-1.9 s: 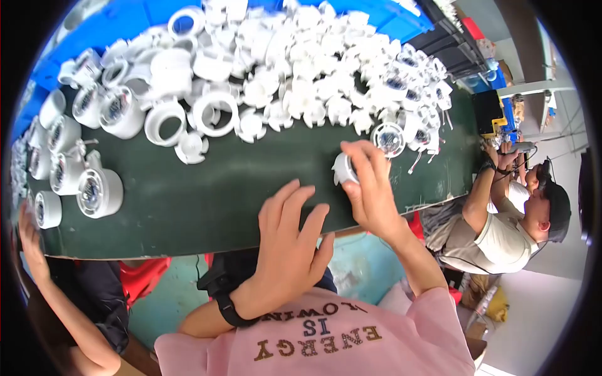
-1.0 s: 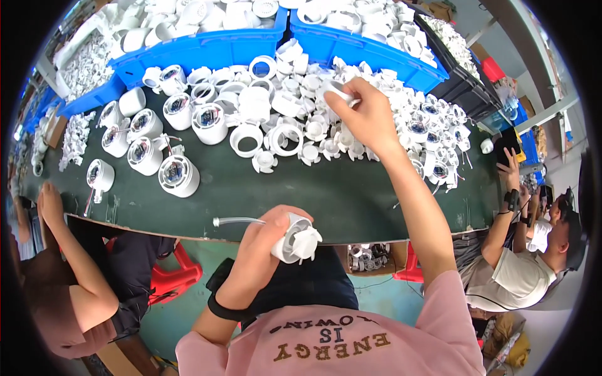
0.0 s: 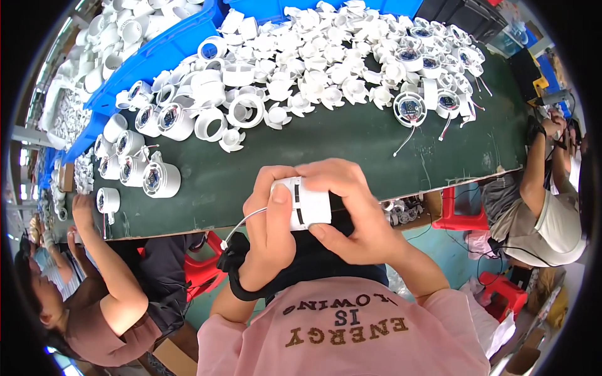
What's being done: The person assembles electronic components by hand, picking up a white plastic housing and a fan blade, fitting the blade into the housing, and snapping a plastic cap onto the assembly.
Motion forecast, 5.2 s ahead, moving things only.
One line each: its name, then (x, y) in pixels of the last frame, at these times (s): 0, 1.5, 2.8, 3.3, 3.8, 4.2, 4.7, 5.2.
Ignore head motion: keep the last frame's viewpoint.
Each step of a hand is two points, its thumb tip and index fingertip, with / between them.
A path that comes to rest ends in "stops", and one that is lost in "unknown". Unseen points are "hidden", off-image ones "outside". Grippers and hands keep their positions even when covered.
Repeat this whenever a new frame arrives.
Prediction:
white wired motor housing: (286, 203) (378, 160) (372, 195) (347, 226) (289, 220) (167, 221) (150, 207) (132, 192)
white plastic ring cap: (315, 201) (357, 159) hidden hidden hidden hidden hidden hidden
white outer shell with grille: hidden hidden (335, 197) (316, 232) (272, 206) (176, 221) (157, 208) (137, 195)
left hand: (278, 185)/(298, 176) (170, 23)/(154, 21) (306, 218)/(296, 164) (302, 258)/(292, 201) (288, 221)/(274, 178) (162, 211)/(176, 214) (170, 185)/(150, 164) (115, 142)/(114, 136)
right hand: (318, 227)/(310, 188) (334, 195)/(356, 157) (336, 238)/(336, 173) (319, 274)/(319, 196) (301, 257)/(310, 199) (513, 347)/(484, 334) (520, 342)/(490, 333) (522, 339)/(489, 333)

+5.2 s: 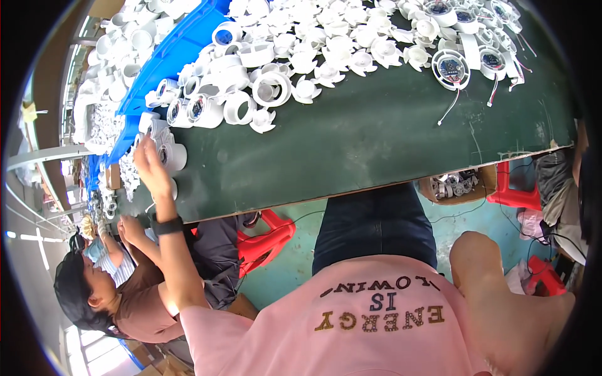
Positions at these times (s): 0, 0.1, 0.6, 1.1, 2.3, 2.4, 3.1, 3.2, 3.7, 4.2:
white wired motor housing: (451, 69) (451, 69) (451, 69) (451, 69) (451, 69) (451, 69) (451, 69) (451, 69) (451, 68) (437, 66)
assembled white fan unit: (167, 91) (167, 91) (167, 91) (167, 91) (168, 104) (168, 105) (178, 95) (176, 97) (164, 107) (160, 109)
left hand: (151, 140)/(150, 135) (137, 122)/(135, 132) (149, 113)/(135, 126) (151, 102)/(145, 93) (152, 109)/(153, 102) (155, 111)/(156, 104) (171, 77)/(157, 75) (176, 79)/(158, 75) (167, 109)/(159, 96) (380, 82)/(384, 52)

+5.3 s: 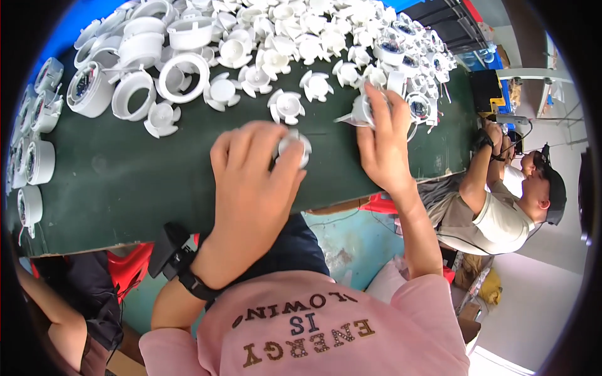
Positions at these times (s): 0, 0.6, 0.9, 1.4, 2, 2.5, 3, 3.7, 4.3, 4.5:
white wired motor housing: (373, 110) (194, 243) (144, 261) (185, 235) (243, 242) (257, 254) (269, 269) (355, 148) (339, 172) (361, 148)
white plastic fan blade: (356, 115) (228, 245) (190, 256) (219, 204) (245, 223) hidden hidden hidden hidden hidden
white plastic ring cap: (182, 77) (182, 77) (194, 73) (266, 204) (269, 214) (271, 224) (276, 243) (325, 127) (298, 161) (317, 135)
white plastic fan blade: (293, 150) (296, 145) (297, 142) (299, 137) stops
left hand: (289, 173)/(296, 155) (207, 209)/(210, 148) (170, 234)/(168, 209) (156, 188)/(208, 168) (224, 211)/(235, 179) (232, 245)/(235, 190) (253, 265)/(240, 201) (264, 80)/(258, 12) unknown
right hand: (367, 118)/(372, 86) (236, 204)/(219, 163) (202, 102)/(205, 81) (288, 228)/(267, 151) (266, 238)/(259, 182) (268, 242)/(261, 191) (271, 257)/(261, 205) (304, 159)/(343, 96) (285, 207)/(318, 137) (315, 183)/(335, 115)

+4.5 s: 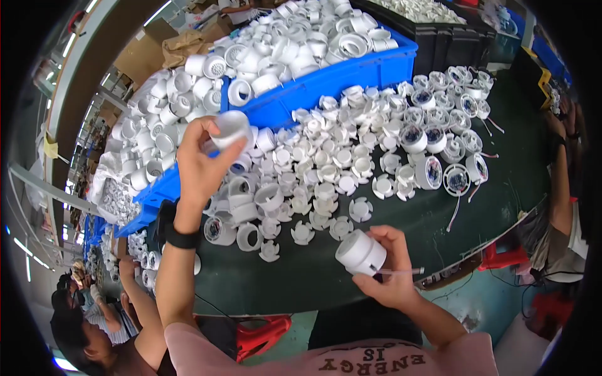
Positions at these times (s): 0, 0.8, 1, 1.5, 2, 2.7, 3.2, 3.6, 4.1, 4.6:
white wired motor housing: (367, 258) (335, 315) (330, 315) (327, 307) (219, 289) (194, 288) stops
white outer shell with grille: (230, 131) (316, 315) (314, 316) (309, 309) (227, 289) (203, 287) stops
white wired motor housing: (456, 180) (456, 180) (456, 180) (456, 180) (454, 173) (347, 243) (392, 227) (384, 230) (282, 310) (249, 299)
white plastic fan blade: (344, 251) (344, 251) (344, 251) (344, 251) (344, 251) (346, 247) (382, 235) (352, 254) (311, 276) (270, 295)
white plastic ring cap: (269, 196) (269, 196) (269, 196) (269, 196) (269, 196) (269, 196) (269, 196) (269, 196) (269, 196) (284, 280)
left hand: (241, 139)/(221, 121) (324, 327)/(312, 288) (330, 334)/(311, 294) (322, 326)/(302, 291) (202, 281)/(223, 269) (188, 299)/(174, 289) (273, 306)/(257, 290) (305, 300)/(293, 283) (317, 306)/(279, 271) (231, 288)/(261, 269)
right hand: (354, 281)/(371, 225) (336, 336)/(336, 286) (329, 335)/(336, 292) (324, 330)/(335, 305) (447, 188)/(442, 161) (356, 251)/(340, 233) (397, 231)/(392, 207) (392, 239)/(370, 225) (296, 305)/(275, 279) (291, 289)/(303, 276)

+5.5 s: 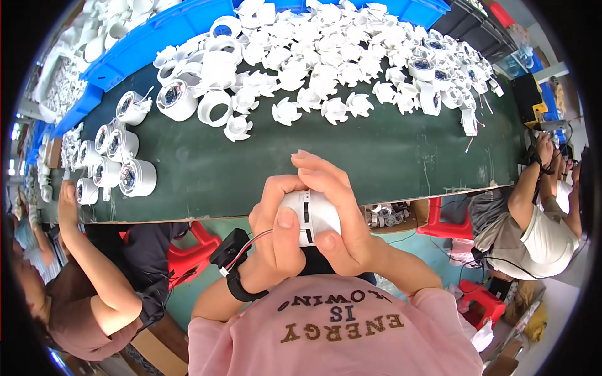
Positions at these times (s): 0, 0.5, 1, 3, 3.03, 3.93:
white wired motor housing: (293, 218) (282, 164) (374, 160) (335, 209) (334, 211) (160, 158)
white plastic ring cap: (325, 216) (300, 157) (370, 148) hidden hidden hidden
white outer shell with grille: hidden hidden hidden (297, 209) (296, 210) (172, 161)
white wired motor housing: (430, 101) (430, 101) (430, 101) (430, 101) (430, 101) (419, 94)
left hand: (290, 209)/(304, 185) (277, 145)/(279, 130) outside (314, 218)/(310, 174) (317, 224)/(310, 175) (148, 156)/(134, 139)
right hand: (323, 241)/(304, 174) (314, 195)/(324, 133) (348, 179)/(361, 148) (319, 245)/(332, 185) (318, 244)/(331, 185) (418, 106)/(425, 79)

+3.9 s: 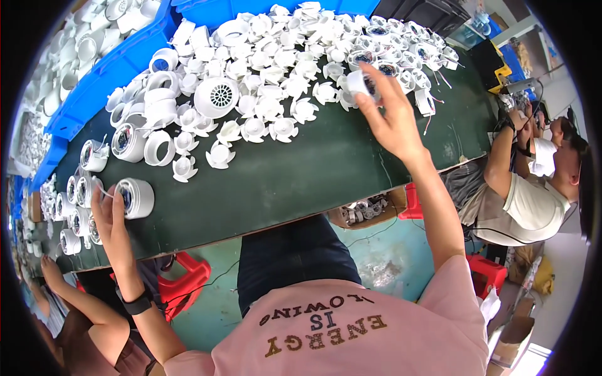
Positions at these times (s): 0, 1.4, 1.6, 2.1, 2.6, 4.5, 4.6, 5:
white wired motor housing: (363, 86) (385, 111) (329, 142) (187, 225) (202, 226) (264, 249) (263, 252) (293, 180)
white plastic fan blade: hidden hidden hidden (206, 221) (221, 222) hidden hidden hidden
white plastic ring cap: (231, 33) (231, 33) (231, 33) (236, 32) (243, 214) (287, 246) (288, 251) (296, 154)
left hand: (115, 199)/(101, 184) (273, 214)/(267, 186) (292, 230)/(272, 186) (173, 231)/(195, 190) (193, 208)/(207, 195) (264, 241)/(263, 210) (264, 244)/(263, 210) (317, 216)/(279, 143)
right hand: (363, 98)/(366, 69) (385, 123)/(377, 96) (333, 159)/(333, 102) (253, 48)/(245, 31) (262, 223)/(241, 179) (283, 271)/(260, 221) (284, 272)/(259, 225) (284, 214)/(301, 152)

